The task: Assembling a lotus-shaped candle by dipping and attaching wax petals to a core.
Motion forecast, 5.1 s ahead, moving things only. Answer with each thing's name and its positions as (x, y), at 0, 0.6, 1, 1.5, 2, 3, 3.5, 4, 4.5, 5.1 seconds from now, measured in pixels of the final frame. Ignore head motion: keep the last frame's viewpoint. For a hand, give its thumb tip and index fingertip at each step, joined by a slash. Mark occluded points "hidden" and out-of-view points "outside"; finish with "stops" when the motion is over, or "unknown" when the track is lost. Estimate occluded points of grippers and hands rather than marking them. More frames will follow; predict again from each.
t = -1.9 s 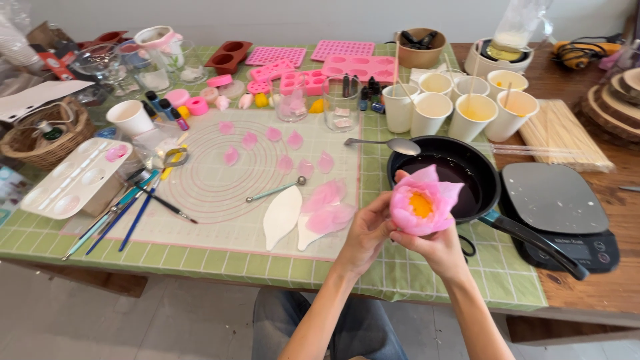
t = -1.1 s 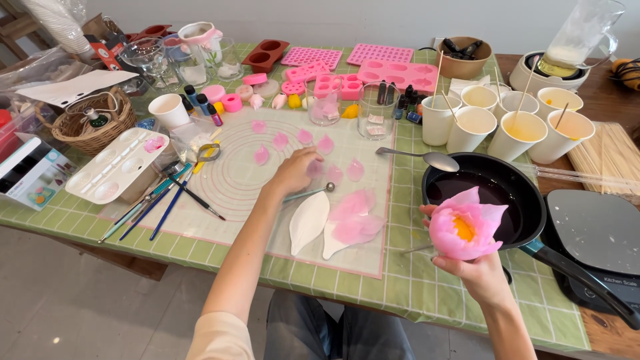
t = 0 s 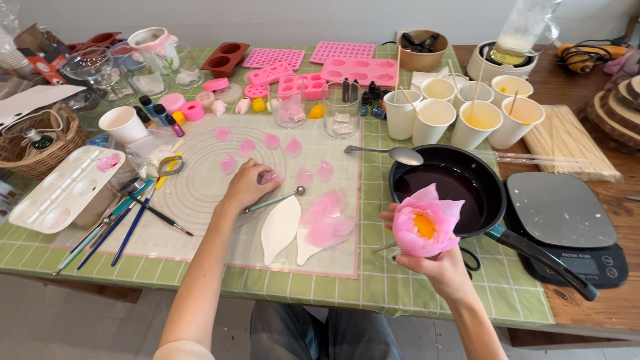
pink wax lotus candle with yellow core: (426, 223) (509, 246) (544, 249) (534, 246) (482, 232) (451, 226) (454, 225) (465, 221) (469, 213) (437, 201)
small pink wax petal: (269, 178) (423, 169) (429, 170) (440, 172) (456, 174) (467, 217) (472, 214) (501, 212) (475, 192) (439, 182)
left hand: (277, 186)/(271, 173) (416, 182)/(421, 160) (416, 200)/(416, 188) (422, 197)/(423, 186) (419, 186)/(427, 160) (420, 219)/(442, 201) (425, 217)/(448, 200) (434, 216)/(460, 183) (416, 228)/(434, 200) (414, 230)/(410, 186)
right hand: (397, 260)/(400, 206) (475, 278)/(479, 226) (513, 278)/(510, 230) (500, 276)/(505, 225) (442, 261)/(455, 205) (410, 258)/(424, 217) (410, 259)/(432, 213) (417, 255)/(439, 208) (420, 239)/(438, 203) (398, 225)/(408, 201)

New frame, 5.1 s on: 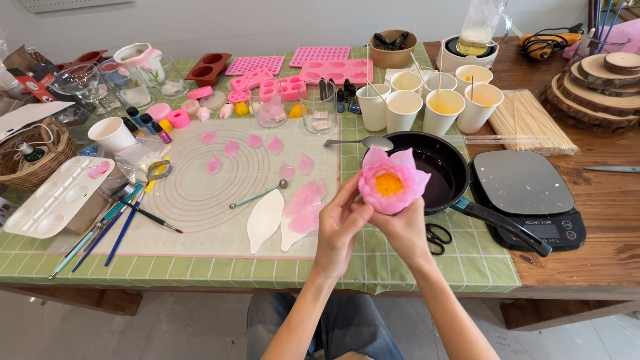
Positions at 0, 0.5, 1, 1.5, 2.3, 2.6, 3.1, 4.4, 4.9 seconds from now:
left hand: (369, 208)/(366, 171) (378, 212)/(358, 168) (377, 215)/(363, 169) (381, 214)/(368, 168) (384, 218)/(370, 172) (382, 218)/(358, 165) (381, 218)/(365, 176) (370, 233)/(370, 184) (339, 208)/(368, 180)
right hand: (360, 208)/(368, 185) (370, 217)/(375, 183) (372, 219)/(376, 183) (376, 217)/(379, 182) (378, 221)/(377, 191) (377, 219)/(377, 186) (377, 222)/(376, 191) (373, 227)/(369, 184) (372, 227)/(371, 187)

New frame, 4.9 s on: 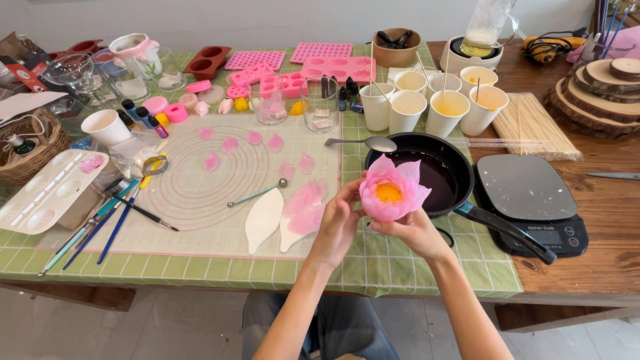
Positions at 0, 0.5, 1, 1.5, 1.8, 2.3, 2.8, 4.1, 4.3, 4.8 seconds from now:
pink wax lotus candle with yellow core: (392, 190) (393, 189) (393, 188) (395, 189) (396, 189) (394, 193) (398, 203) (401, 216) (405, 204) (400, 203)
small pink wax petal: (382, 165) (384, 165) (383, 163) (385, 164) (387, 163) (382, 168) (382, 178) (377, 192) (385, 185) (382, 184)
left hand: (343, 206)/(371, 178) (332, 192)/(375, 183) (328, 187)/(374, 181) (332, 190)/(375, 184) (321, 185)/(382, 182) (342, 169)/(350, 153) (385, 164)/(383, 157) (416, 162)/(414, 164) (393, 172)/(397, 163) (389, 169)/(391, 163)
right hand: (375, 226)/(373, 186) (373, 225)/(373, 180) (373, 226)/(373, 180) (373, 225)/(372, 178) (376, 224)/(375, 180) (379, 230)/(378, 188) (380, 241)/(374, 193) (392, 257)/(374, 212) (393, 246)/(378, 200) (388, 243)/(382, 205)

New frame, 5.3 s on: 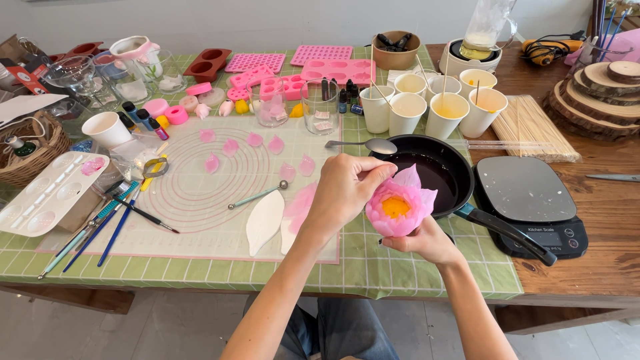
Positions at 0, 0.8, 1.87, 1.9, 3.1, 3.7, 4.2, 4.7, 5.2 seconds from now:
small pink wax petal: (382, 185) (389, 168) (388, 168) (388, 169) (382, 183) hidden hidden hidden hidden
left hand: (389, 169)/(390, 164) (363, 206)/(374, 184) (360, 209)/(372, 187) (360, 209)/(373, 188) (364, 160)/(370, 151) (406, 176)/(397, 174) (410, 184)/(397, 179) (418, 184)/(413, 179) (417, 187)/(412, 182)
right hand: (386, 243)/(382, 205) (385, 229)/(385, 188) (376, 232)/(376, 180) (376, 232)/(376, 179) (385, 245)/(382, 203) (385, 246)/(383, 203) (392, 250)/(379, 205) (404, 242)/(386, 203) (394, 250)/(383, 207)

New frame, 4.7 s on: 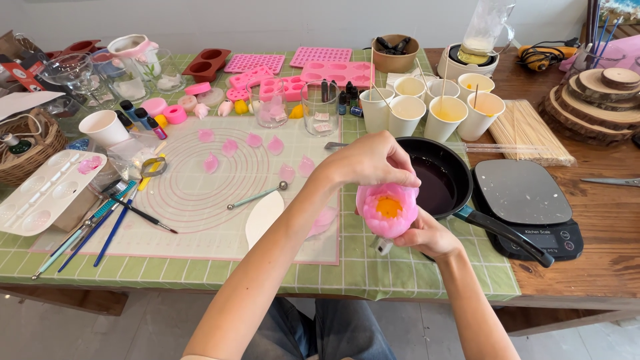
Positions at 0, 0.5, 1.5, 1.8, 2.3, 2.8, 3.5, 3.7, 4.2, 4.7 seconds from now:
pink wax lotus candle with yellow core: (388, 207) (389, 209) (397, 188) (391, 188) (400, 174) (398, 180) (404, 178) (403, 179) (398, 180) (397, 181)
small pink wax petal: hidden hidden (377, 170) (370, 168) (385, 152) (381, 162) (388, 158) (387, 160) (382, 160) (380, 162)
small pink wax petal: (211, 163) (211, 163) (211, 163) (211, 163) (211, 163) (211, 163) (218, 170) (220, 169) stops
left hand: (415, 184)/(410, 179) (415, 187)/(409, 182) (364, 158)/(369, 150) (354, 156)/(356, 146) (197, 163)/(196, 160) (211, 160)/(210, 142) (216, 167)/(215, 163) (216, 165)/(215, 165) (207, 155)/(213, 160) (218, 168)/(219, 162)
right hand: (400, 241)/(382, 203) (391, 249)/(380, 207) (382, 223)/(383, 191) (373, 222)/(375, 193) (378, 208)/(380, 172) (376, 213)/(372, 180) (384, 211)/(375, 178) (384, 213)/(375, 180) (379, 214)/(370, 181) (377, 217)/(368, 183)

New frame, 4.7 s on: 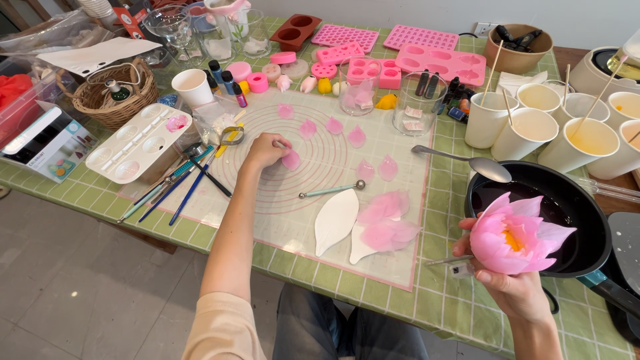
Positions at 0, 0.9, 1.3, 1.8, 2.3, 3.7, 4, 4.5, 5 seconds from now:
pink wax lotus candle with yellow core: (516, 236) (520, 238) (520, 238) (521, 238) (517, 239) (493, 255) (508, 258) outside outside
small pink wax petal: (497, 205) (502, 205) (502, 205) (503, 205) (499, 207) (476, 222) (498, 222) hidden hidden
small pink wax petal: (290, 159) (292, 157) (292, 157) (294, 153) (296, 156) (292, 158) (306, 153) (505, 204) (508, 201)
left hand: (287, 153)/(289, 147) (272, 143)/(278, 141) (284, 152)/(281, 151) (286, 136)/(285, 143) (295, 141)/(294, 146) (296, 170)/(294, 152) (311, 165)/(306, 148) (501, 218)/(516, 195) (498, 221)/(502, 219)
right hand: (478, 275)/(470, 224) (483, 278)/(479, 223) (481, 278)/(472, 225) (485, 279)/(474, 224) (481, 280)/(470, 226) (446, 286)/(462, 245) (463, 299)/(479, 244) outside/(629, 280) outside

